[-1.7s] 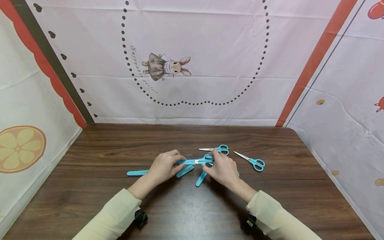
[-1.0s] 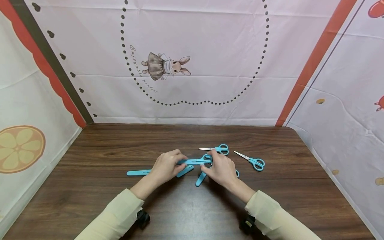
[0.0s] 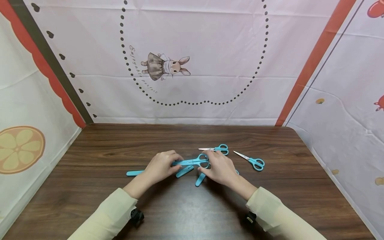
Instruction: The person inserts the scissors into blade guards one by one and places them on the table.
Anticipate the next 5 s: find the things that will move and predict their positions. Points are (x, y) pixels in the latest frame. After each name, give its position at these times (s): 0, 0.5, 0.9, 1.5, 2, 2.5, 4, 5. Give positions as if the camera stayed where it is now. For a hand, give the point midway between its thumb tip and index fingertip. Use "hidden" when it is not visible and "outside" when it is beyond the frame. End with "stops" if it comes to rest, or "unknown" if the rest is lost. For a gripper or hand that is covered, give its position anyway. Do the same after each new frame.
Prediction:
blue-handled scissors: (199, 161) (195, 159) (191, 158) (186, 154) (179, 153) (175, 154) (167, 158) (166, 158)
blue blade guard: (185, 163) (181, 161) (177, 159) (171, 155) (165, 155) (161, 155) (153, 159) (152, 158)
left hand: (180, 165) (174, 163) (170, 161) (163, 157) (158, 156) (153, 157) (145, 160) (144, 160)
right hand: (198, 161) (195, 159) (191, 158) (184, 154) (178, 153) (174, 153) (167, 158) (167, 158)

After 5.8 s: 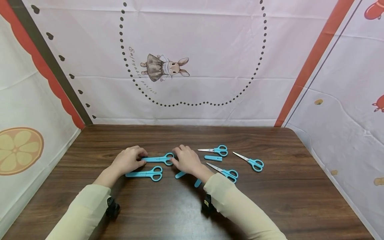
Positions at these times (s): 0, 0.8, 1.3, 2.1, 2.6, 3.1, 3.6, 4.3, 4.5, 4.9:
left hand: (143, 160) (149, 159) (154, 162) (169, 167) (177, 171) (179, 173) stops
right hand: (169, 156) (175, 155) (182, 155) (195, 160) (205, 163) (214, 166) (221, 172) (225, 177) stops

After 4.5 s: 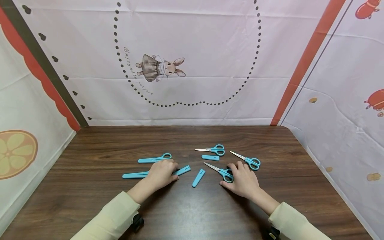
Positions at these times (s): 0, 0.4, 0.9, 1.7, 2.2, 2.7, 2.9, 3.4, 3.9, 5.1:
blue-handled scissors: (221, 172) (222, 172) (222, 170) (220, 167) (218, 165) (212, 167) (210, 166) (203, 166) (202, 167) (200, 169)
blue blade guard: (182, 171) (183, 171) (181, 172) (179, 169) (177, 169) (175, 168) (175, 167) (175, 166) (175, 165) (180, 167)
left hand: (176, 175) (176, 175) (173, 173) (170, 172) (169, 171) (168, 171) (167, 170) (167, 169) (167, 168) (172, 170)
right hand: (223, 176) (224, 175) (227, 175) (226, 170) (222, 166) (216, 165) (214, 164) (208, 164) (207, 164) (202, 167)

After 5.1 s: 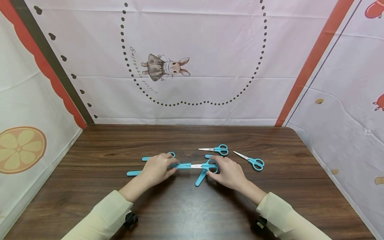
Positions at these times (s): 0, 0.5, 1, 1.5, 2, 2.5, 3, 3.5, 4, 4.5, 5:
right hand: (206, 166) (204, 167) (203, 168) (203, 167) (202, 168) (202, 167) (202, 164) (202, 163) (199, 162) (198, 161) (195, 163)

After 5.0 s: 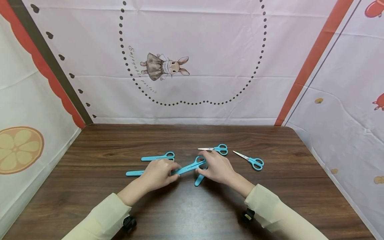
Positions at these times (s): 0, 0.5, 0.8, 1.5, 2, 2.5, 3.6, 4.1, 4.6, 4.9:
blue blade guard: (184, 170) (180, 169) (179, 168) (178, 168) (178, 169) (178, 170) (172, 170) stops
left hand: (177, 174) (173, 172) (172, 171) (171, 172) (171, 172) (171, 171) (179, 171) (186, 174) (192, 179) (194, 182)
right hand: (194, 163) (192, 163) (191, 162) (191, 164) (191, 165) (191, 165) (198, 155) (204, 150) (210, 145) (213, 145)

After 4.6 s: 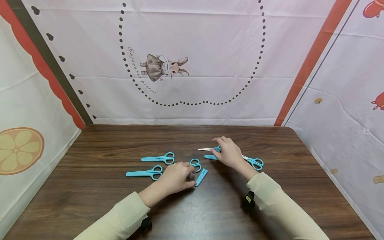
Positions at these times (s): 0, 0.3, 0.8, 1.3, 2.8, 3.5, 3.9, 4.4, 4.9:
blue blade guard: (201, 177) (201, 177) (201, 177) (201, 176) (203, 176) (203, 179) (202, 178) (199, 175) (195, 169)
left hand: (192, 179) (194, 182) (195, 184) (196, 184) (195, 183) (192, 181) (190, 180) (188, 177) (186, 170)
right hand: (210, 146) (213, 145) (218, 146) (218, 147) (218, 149) (219, 147) stops

